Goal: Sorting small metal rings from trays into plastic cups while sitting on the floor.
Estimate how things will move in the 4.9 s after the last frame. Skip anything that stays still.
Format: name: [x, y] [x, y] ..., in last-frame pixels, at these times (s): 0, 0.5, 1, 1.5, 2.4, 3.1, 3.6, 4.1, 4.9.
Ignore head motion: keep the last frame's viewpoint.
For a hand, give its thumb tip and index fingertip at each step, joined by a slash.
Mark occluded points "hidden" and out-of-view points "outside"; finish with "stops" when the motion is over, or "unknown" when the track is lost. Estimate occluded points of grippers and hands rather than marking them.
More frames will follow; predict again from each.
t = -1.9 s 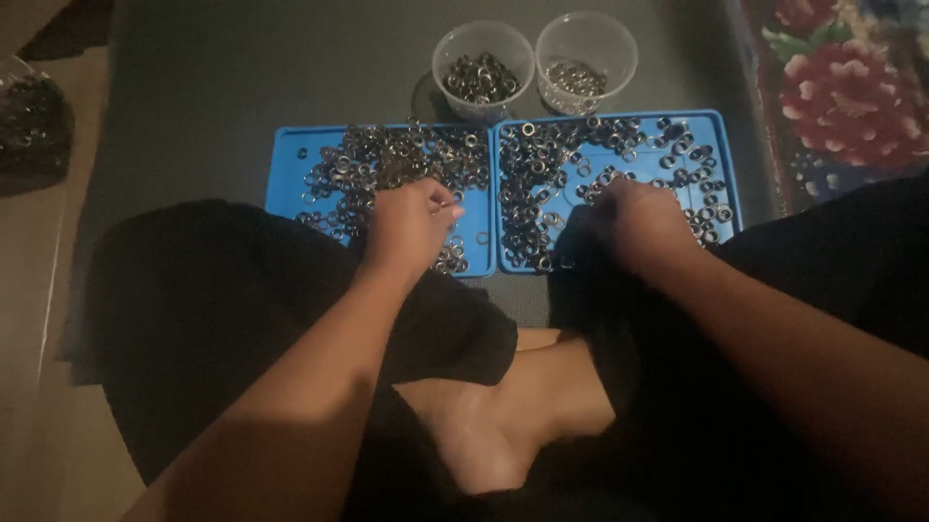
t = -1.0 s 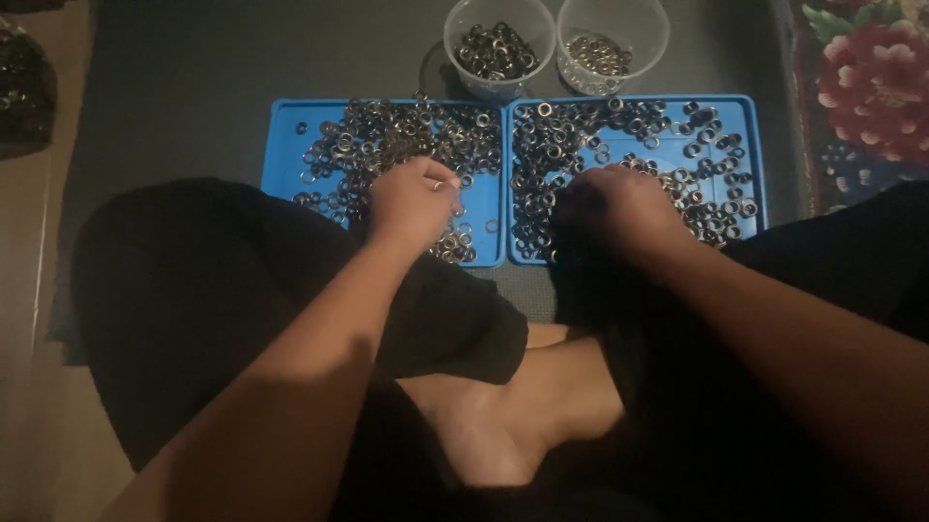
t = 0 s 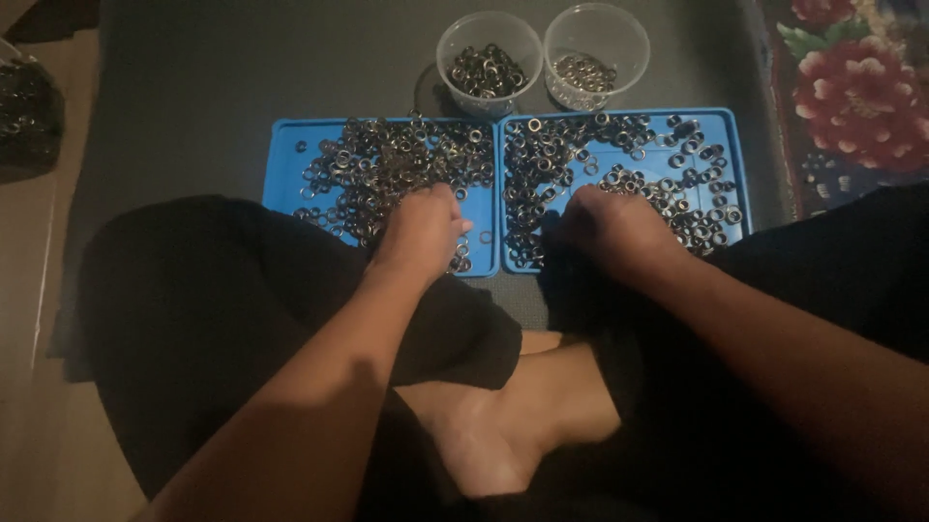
left hand: [462, 226]/[453, 223] [466, 220]/[463, 216] [470, 211]/[464, 207] [468, 204]/[466, 203] [605, 61]/[600, 67] [554, 112]/[543, 103] [498, 246]/[489, 224] [465, 190]/[453, 159] [435, 184]/[439, 181]
right hand: [578, 238]/[567, 223] [608, 214]/[586, 204] [621, 95]/[618, 86] [621, 56]/[605, 33] [620, 211]/[613, 205] [621, 206]/[619, 193] [595, 242]/[569, 210] [617, 217]/[603, 204] [630, 215]/[612, 197]

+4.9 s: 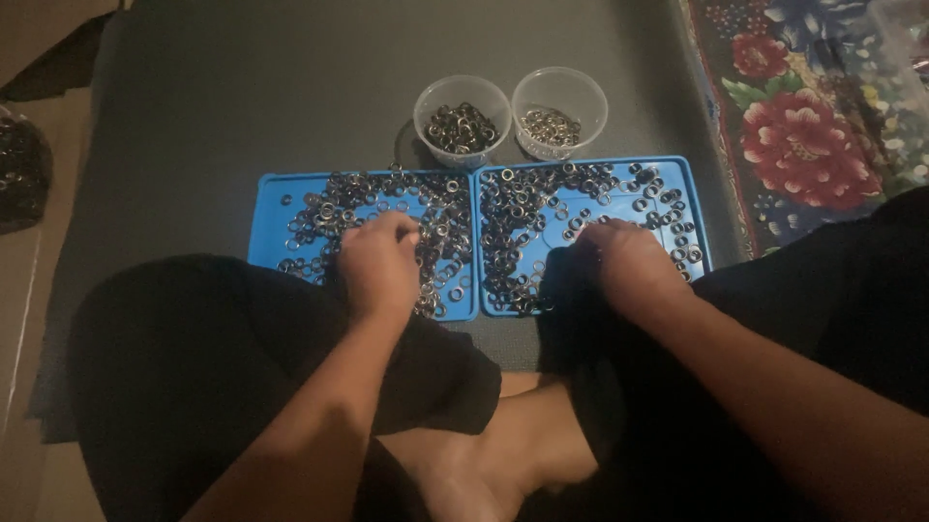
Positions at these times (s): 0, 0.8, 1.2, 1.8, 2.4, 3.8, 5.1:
left hand: [411, 240]/[414, 237] [412, 246]/[420, 237] [439, 258]/[429, 251] [420, 235]/[412, 230] [398, 227]/[416, 233] [446, 252]/[435, 250] [444, 252]/[429, 241]
right hand: [601, 266]/[583, 249] [602, 255]/[589, 246] [590, 268]/[587, 251] [602, 254]/[593, 238] [577, 282]/[573, 263] [545, 277]/[514, 268] [558, 264]/[564, 243]

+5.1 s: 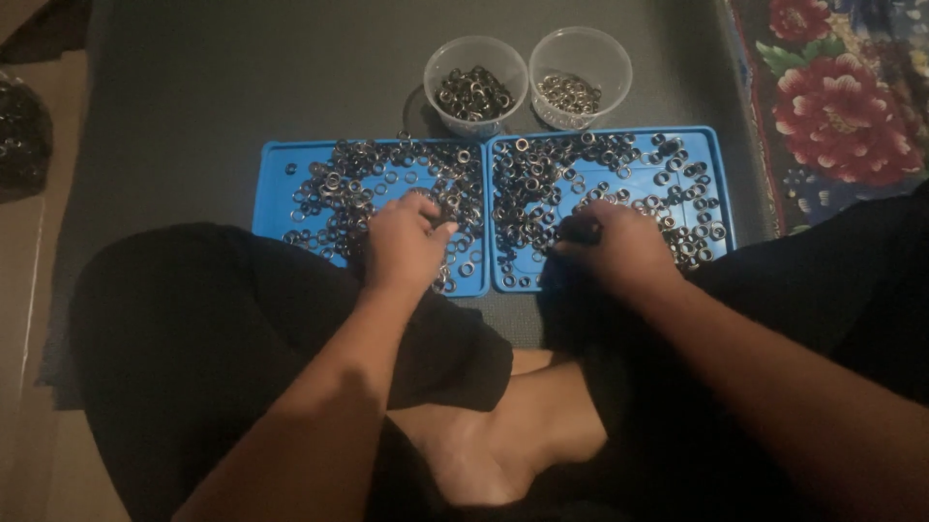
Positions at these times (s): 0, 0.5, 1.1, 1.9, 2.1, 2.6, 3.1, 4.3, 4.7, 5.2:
left hand: [450, 232]/[434, 221] [424, 202]/[416, 203] [452, 240]/[448, 224] [455, 237]/[453, 228] [454, 230]/[451, 226] [420, 208]/[432, 204] [451, 216]/[428, 210] [437, 217]/[424, 216] [438, 225]/[430, 228] [441, 210]/[432, 214]
right hand: [566, 244]/[573, 222] [566, 265]/[563, 248] [580, 222]/[579, 219] [584, 217]/[577, 225] [585, 223]/[577, 233] [586, 235]/[595, 220] [590, 232]/[599, 220] [586, 214]/[598, 211] [568, 243]/[568, 230] [573, 220]/[575, 213]

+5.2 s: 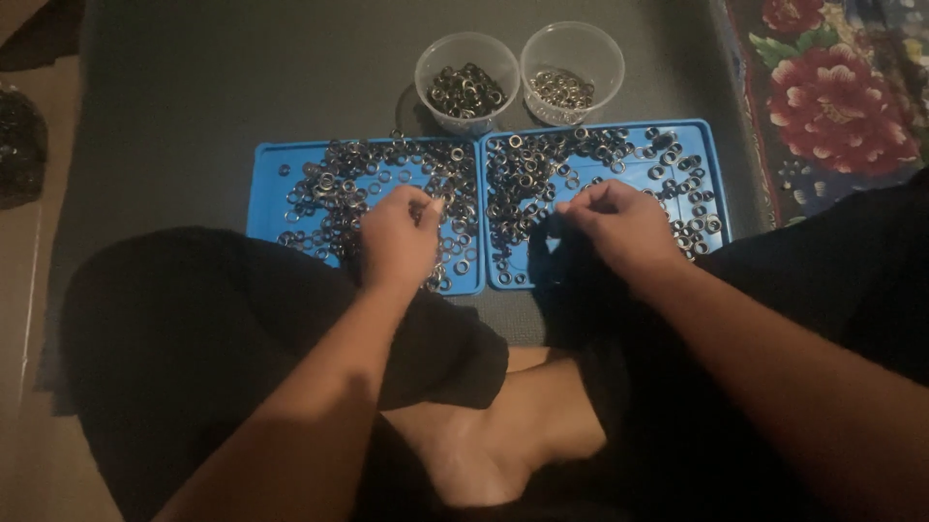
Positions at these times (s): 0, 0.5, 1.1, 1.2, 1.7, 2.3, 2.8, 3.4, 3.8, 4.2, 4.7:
handful of dark metal rings: [602, 206] [585, 213] [585, 226] [585, 225] [586, 221] [590, 216] [610, 207] hidden hidden hidden [581, 212]
left hand: [436, 207]/[428, 211] [426, 207]/[431, 199] [442, 205]/[424, 206] [440, 200]/[424, 208] [430, 202]/[426, 207] [431, 202]/[425, 207] [431, 197]/[430, 208] [432, 206]/[425, 209] [448, 227]/[433, 221] [431, 206]/[425, 216] [426, 212]/[422, 201]
right hand: [570, 214]/[571, 208] [592, 193]/[571, 207] [575, 240]/[571, 226] [575, 243]/[570, 228] [568, 234]/[572, 216] [571, 201]/[581, 203] [581, 207]/[601, 204] [588, 243]/[592, 233] [588, 215]/[592, 211] [589, 204]/[600, 207] [579, 206]/[584, 200]

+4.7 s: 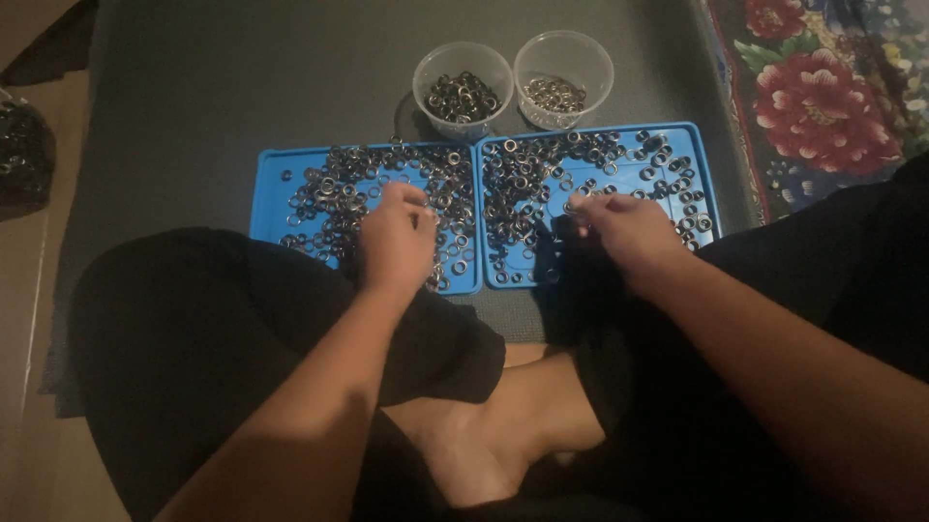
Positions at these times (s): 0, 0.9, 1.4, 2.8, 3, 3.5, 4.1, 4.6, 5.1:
clear plastic cup of dark metal rings: [462, 90] [462, 90] [462, 90] [462, 90] [469, 85] [449, 65] [459, 85] stops
handful of dark metal rings: [578, 215] [577, 118] [461, 83] hidden hidden hidden hidden hidden hidden
left hand: [424, 216]/[419, 205] [444, 219]/[449, 214] [441, 217]/[444, 209] [436, 103]/[414, 97] [453, 111]/[426, 121] [443, 106]/[408, 88] [424, 99]/[395, 116] [406, 210]/[388, 199] [426, 149]/[406, 142]
right hand: [576, 208]/[581, 202] [559, 134]/[558, 123] [457, 96]/[452, 84] [569, 214]/[556, 207] [567, 218]/[557, 212] [570, 215]/[557, 209] [569, 218]/[559, 211] [586, 236]/[582, 217] [580, 225]/[576, 210]

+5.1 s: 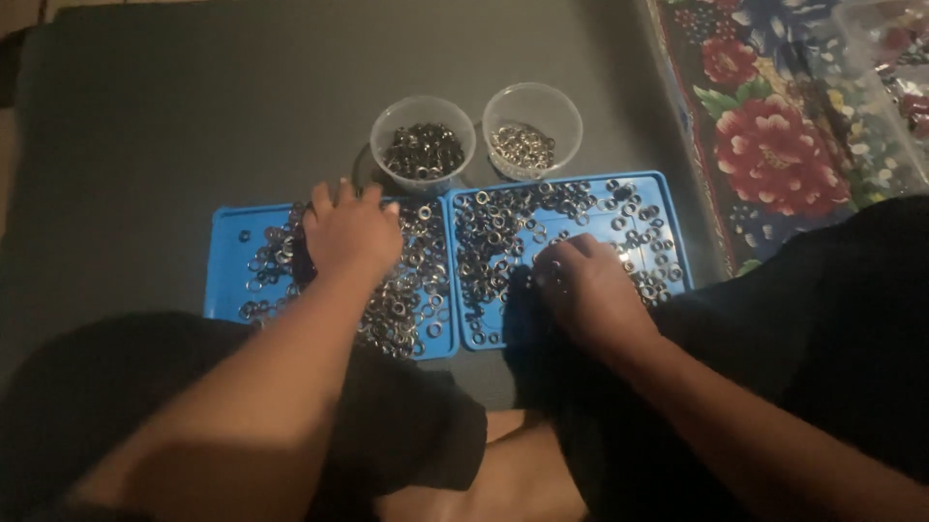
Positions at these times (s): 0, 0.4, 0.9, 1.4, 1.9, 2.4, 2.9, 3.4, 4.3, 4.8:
left hand: [392, 205]/[371, 196] [390, 206]/[382, 200] [426, 290]/[405, 264] [426, 337]/[417, 303] [420, 285]/[394, 274] [389, 272]/[388, 268] [377, 254]/[371, 245] [382, 255]/[382, 257] [433, 294]/[410, 284] [425, 272]/[418, 268]
right hand: [547, 283]/[543, 268] [544, 285]/[540, 267] [547, 294]/[538, 261] [564, 299]/[547, 272] [570, 279]/[555, 261] [549, 287]/[533, 275] [549, 290]/[537, 276] [535, 298]/[528, 287] [539, 288]/[534, 272] [510, 284]/[506, 277]

